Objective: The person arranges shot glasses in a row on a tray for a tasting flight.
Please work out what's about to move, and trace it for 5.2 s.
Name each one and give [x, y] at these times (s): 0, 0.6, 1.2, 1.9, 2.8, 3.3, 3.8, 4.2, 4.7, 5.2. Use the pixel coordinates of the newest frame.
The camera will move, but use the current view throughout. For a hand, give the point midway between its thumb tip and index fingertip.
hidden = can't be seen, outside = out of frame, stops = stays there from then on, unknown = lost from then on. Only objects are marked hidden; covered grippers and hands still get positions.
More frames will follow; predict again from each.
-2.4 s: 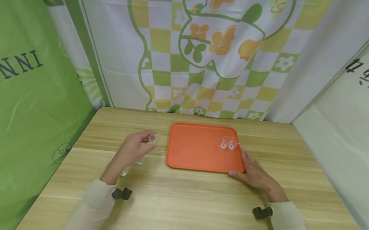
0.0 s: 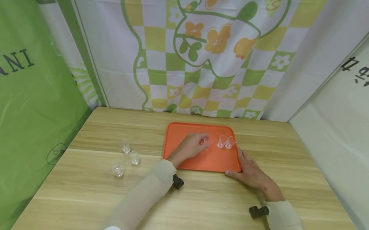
left hand: [212, 141] [216, 137] [217, 138] [218, 138] [215, 138] [211, 139] [207, 141] [202, 143] [191, 145] [178, 148]

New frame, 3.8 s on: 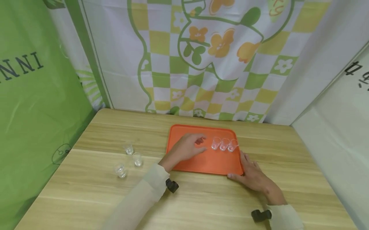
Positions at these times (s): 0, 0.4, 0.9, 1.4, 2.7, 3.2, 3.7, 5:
left hand: [209, 143] [204, 145] [194, 147] [180, 150] [141, 155] [135, 160] [131, 164] [128, 167]

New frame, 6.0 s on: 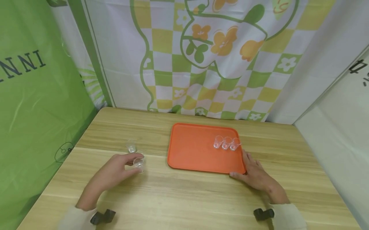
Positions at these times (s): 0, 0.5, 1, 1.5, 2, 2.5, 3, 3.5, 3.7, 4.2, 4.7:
clear shot glass: [139, 164] [153, 159] [165, 153] [177, 149] [189, 146] [199, 143] [205, 142] [207, 140] stops
left hand: [145, 163] [159, 159] [173, 152] [183, 149] [196, 145] [205, 143] [211, 141] [213, 140] stops

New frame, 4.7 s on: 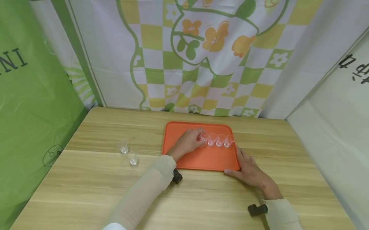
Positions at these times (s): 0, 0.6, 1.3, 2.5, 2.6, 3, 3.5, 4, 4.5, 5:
left hand: [209, 137] [207, 136] [202, 138] [188, 147] [185, 147] [172, 148] [159, 149] [152, 153] [148, 154] [144, 155]

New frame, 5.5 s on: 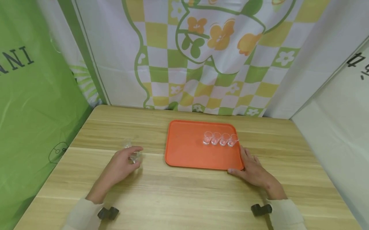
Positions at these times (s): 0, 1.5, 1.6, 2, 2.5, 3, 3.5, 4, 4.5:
clear shot glass: [135, 157] [136, 155] [137, 155] [145, 153] [153, 150] [161, 147] [167, 145] [172, 143] [179, 141]
left hand: [144, 154] [144, 156] [145, 156] [152, 155] [161, 151] [168, 149] [174, 148] [179, 146] [186, 144]

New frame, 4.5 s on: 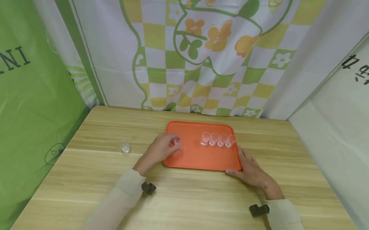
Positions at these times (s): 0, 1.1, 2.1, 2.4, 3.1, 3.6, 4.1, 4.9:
clear shot glass: [177, 142] [189, 140] [196, 138] stops
left hand: [184, 144] [196, 139] [201, 136] [201, 137] [201, 137] [201, 137] [200, 137] [191, 137]

